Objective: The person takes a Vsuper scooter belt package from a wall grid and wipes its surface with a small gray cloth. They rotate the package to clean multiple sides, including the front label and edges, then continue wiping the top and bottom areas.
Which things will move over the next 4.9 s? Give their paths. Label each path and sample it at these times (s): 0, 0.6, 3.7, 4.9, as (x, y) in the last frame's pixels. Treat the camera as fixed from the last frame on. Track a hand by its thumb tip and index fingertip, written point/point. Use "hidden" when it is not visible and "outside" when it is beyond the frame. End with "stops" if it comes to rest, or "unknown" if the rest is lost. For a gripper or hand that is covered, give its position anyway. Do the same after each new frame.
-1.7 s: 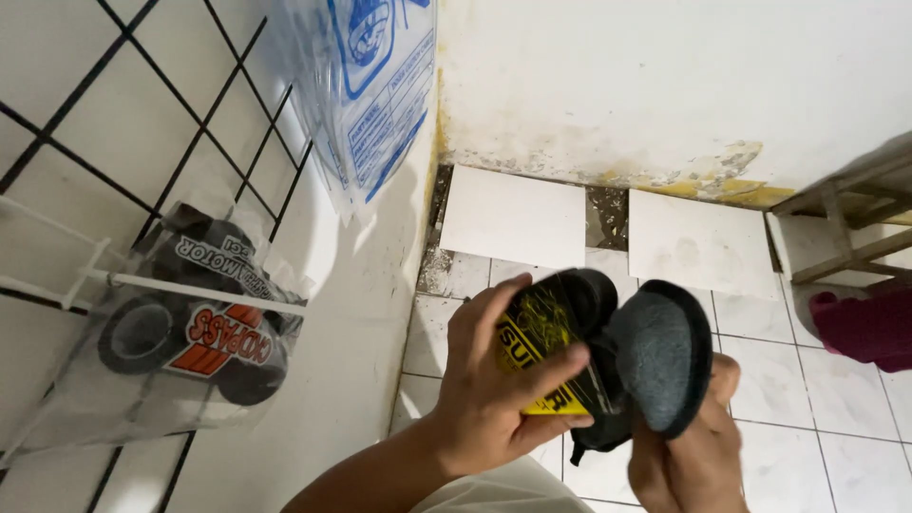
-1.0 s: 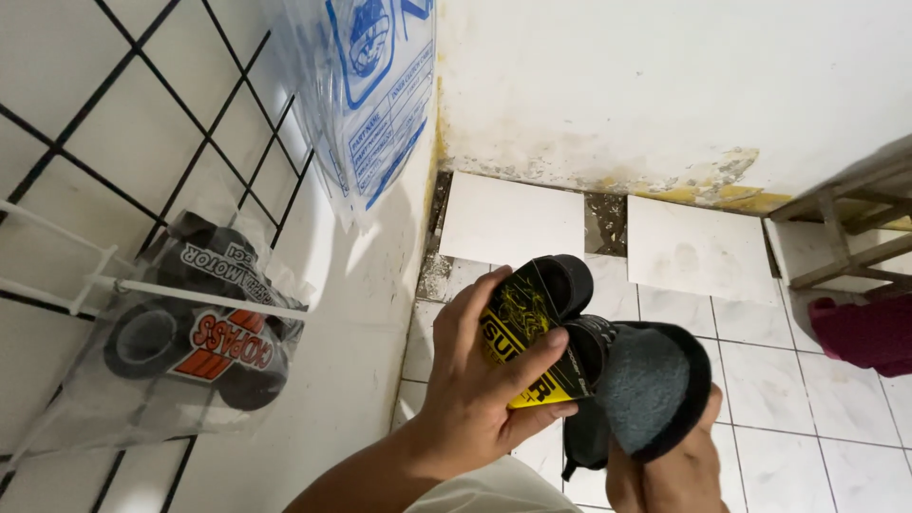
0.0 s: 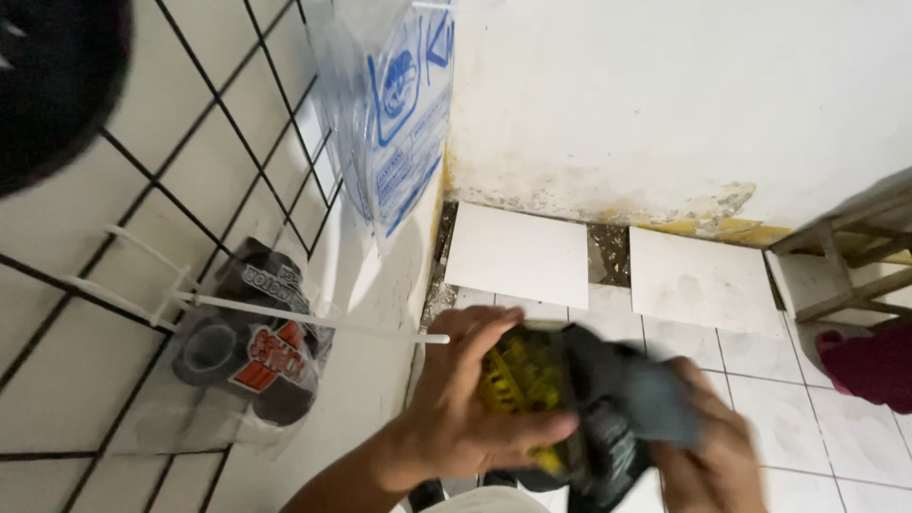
yellow Vsuper scooter belt package: (530, 396) (524, 428) hidden hidden
gray and yellow cloth: (638, 406) (624, 403) (590, 424) (619, 395)
left hand: (568, 441)/(530, 334) (547, 495)/(565, 447) unknown
right hand: (634, 431)/(607, 409) (622, 445)/(621, 413) (597, 512)/(605, 460) (646, 438)/(660, 425)

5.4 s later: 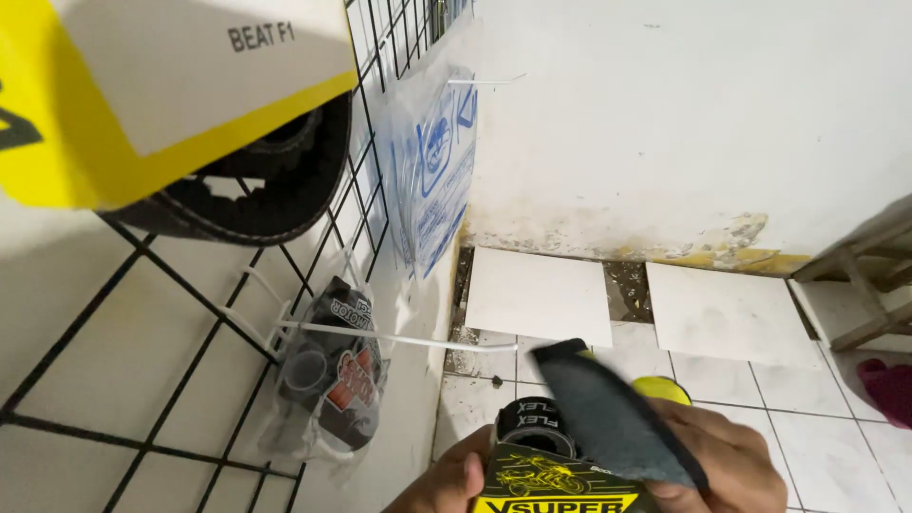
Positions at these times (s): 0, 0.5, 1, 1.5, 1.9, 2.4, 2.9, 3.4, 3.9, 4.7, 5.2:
yellow Vsuper scooter belt package: (553, 487) (574, 467) (592, 379) (577, 318) (555, 296) (574, 322) (661, 339) (602, 383) (577, 369) (569, 368) (593, 411)
gray and yellow cloth: (620, 416) (663, 372) (674, 420) (668, 432) (624, 455) (667, 415) (707, 421) (659, 430) (633, 395) (629, 411) (649, 395)
left hand: (469, 459)/(530, 449) (511, 421)/(587, 410) (546, 327)/(616, 323) (502, 275)/(596, 250) (473, 291)/(542, 225) (506, 293)/(585, 265) (578, 379)/(532, 333) (615, 423)/(605, 356) (579, 396)/(601, 364) (583, 412)/(598, 390) (599, 443)/(599, 435)
right hand: (656, 471)/(633, 429) (657, 433)/(650, 459) (694, 444)/(696, 464) (647, 459)/(652, 420) (575, 475)/(587, 422) (611, 439)/(621, 417) (783, 384)/(797, 338) (661, 404)/(663, 381) (633, 421)/(621, 396) (601, 459)/(592, 445) (639, 439)/(644, 419)

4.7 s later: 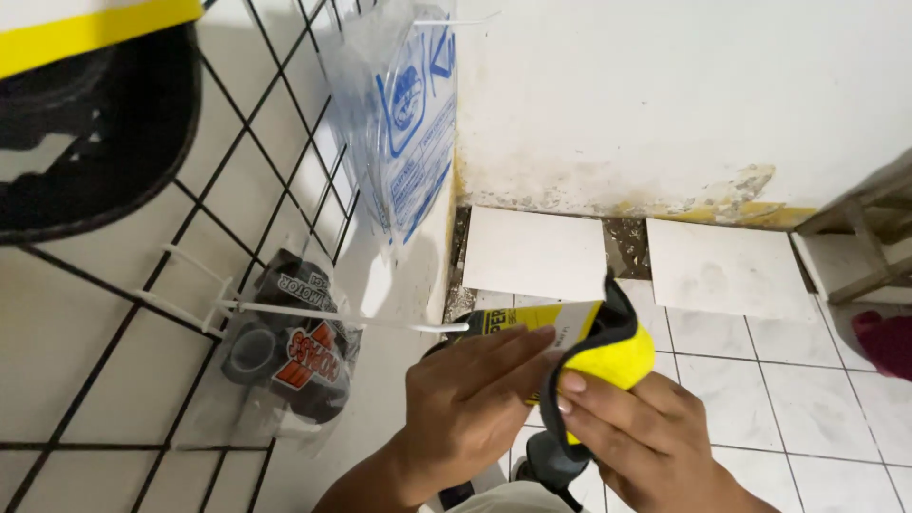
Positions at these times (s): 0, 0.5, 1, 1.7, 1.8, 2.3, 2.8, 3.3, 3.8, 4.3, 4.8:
yellow Vsuper scooter belt package: (530, 331) (552, 374) (538, 352) (551, 381) (528, 361) (555, 369) (514, 365) (556, 386) (546, 367) (544, 390) (536, 381)
gray and yellow cloth: (598, 370) (624, 353) (635, 401) (646, 326) (715, 381) (629, 438) (620, 373) (734, 354) (595, 405) (658, 350) (608, 388)
left hand: (547, 375)/(558, 352) (560, 406)/(555, 400) (561, 412)/(570, 390) (571, 449)/(573, 449) (562, 426)/(561, 422) (547, 400)/(549, 390) (476, 354)/(485, 307) (518, 390)/(517, 353) (535, 402)/(514, 357) (528, 416)/(508, 361) (543, 427)/(529, 367)
right hand: (571, 419)/(560, 406) (613, 397)/(618, 377) (577, 477)/(573, 472) (670, 356)/(668, 335) (747, 408)/(791, 356) (640, 450)/(627, 439) (643, 361)/(623, 339) (809, 359)/(833, 292) (582, 434)/(590, 422) (659, 351)/(658, 345) (586, 423)/(622, 422)

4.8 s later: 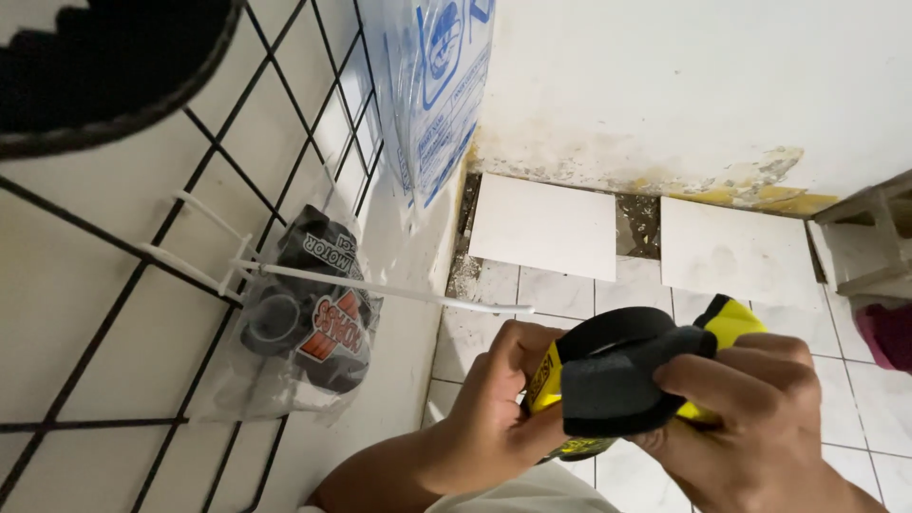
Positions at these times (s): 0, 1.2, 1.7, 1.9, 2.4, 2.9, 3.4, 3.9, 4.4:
yellow Vsuper scooter belt package: (577, 368) (575, 377) (576, 374) (579, 383) (571, 374) (583, 390) (579, 394) (582, 382) (588, 380)
gray and yellow cloth: (648, 382) (665, 378) (658, 378) (655, 382) (679, 388) (686, 393) (658, 396) (687, 397) (699, 392)
left hand: (581, 416)/(572, 353) (583, 414)/(573, 353) (577, 409)/(568, 351) (583, 410)/(570, 354) (541, 389)/(522, 342) (566, 408)/(555, 343) (583, 416)/(576, 359) (561, 396)/(549, 337) (564, 393)/(550, 340)
right hand: (621, 415)/(662, 418) (657, 415)/(685, 397) (643, 410)/(676, 406) (632, 393)/(674, 392) (702, 362)/(717, 355) (680, 385)/(712, 390) (644, 422)/(689, 415) (705, 400)/(714, 398) (727, 408)/(744, 394)

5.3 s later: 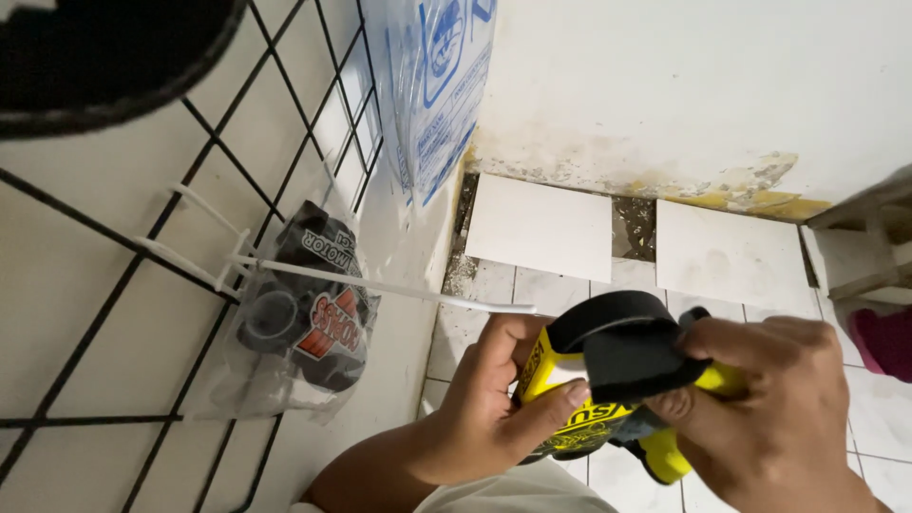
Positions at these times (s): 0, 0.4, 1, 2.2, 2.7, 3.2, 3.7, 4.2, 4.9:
yellow Vsuper scooter belt package: (577, 379) (573, 365) (586, 365) (567, 278) (558, 234) (556, 200) (564, 192) (577, 208) (572, 222)
gray and yellow cloth: (648, 378) (672, 372) (741, 394) (654, 397) (653, 373) (625, 384) (669, 342) (615, 367) (610, 394)
left hand: (575, 398)/(566, 339) (554, 380)/(543, 319) (556, 367)/(540, 310) (529, 313)/(577, 258) (504, 285)/(583, 229) (500, 261)/(575, 184) (501, 238)/(590, 163) (520, 256)/(604, 196) (510, 289)/(574, 239)
right hand: (640, 395)/(677, 397) (674, 366)/(699, 361) (770, 383)/(768, 341) (648, 372)/(664, 353) (654, 395)/(651, 344) (648, 412)/(624, 365) (682, 365)/(660, 321) (633, 404)/(601, 367) (641, 425)/(604, 377)

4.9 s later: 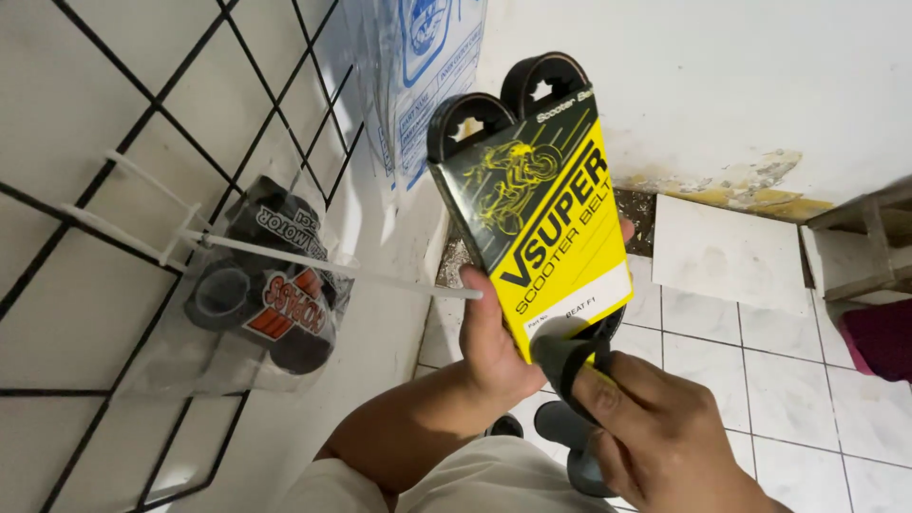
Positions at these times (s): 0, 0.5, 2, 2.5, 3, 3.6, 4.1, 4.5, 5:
yellow Vsuper scooter belt package: (537, 217) (526, 228) (519, 230) (523, 231) (519, 234) (525, 263) (517, 277) (540, 285) (571, 306)
gray and yellow cloth: (573, 392) (647, 382) (657, 365) (599, 399) (614, 402) (621, 425) (721, 382) (636, 405) (664, 303)
left hand: (473, 283)/(539, 234) (448, 249)/(541, 179) (441, 243)/(533, 188) (442, 247)/(549, 196) (440, 271)/(527, 198) (437, 284)/(539, 216) (417, 296)/(549, 216) (450, 309)/(533, 266) (487, 313)/(564, 297)
right hand: (603, 424)/(566, 375) (687, 406)/(647, 353) (703, 388)/(652, 332) (634, 420)/(582, 385) (649, 431)/(619, 388) (641, 446)/(600, 415) (754, 374)/(745, 340) (643, 392)/(677, 356) (658, 291)/(664, 274)

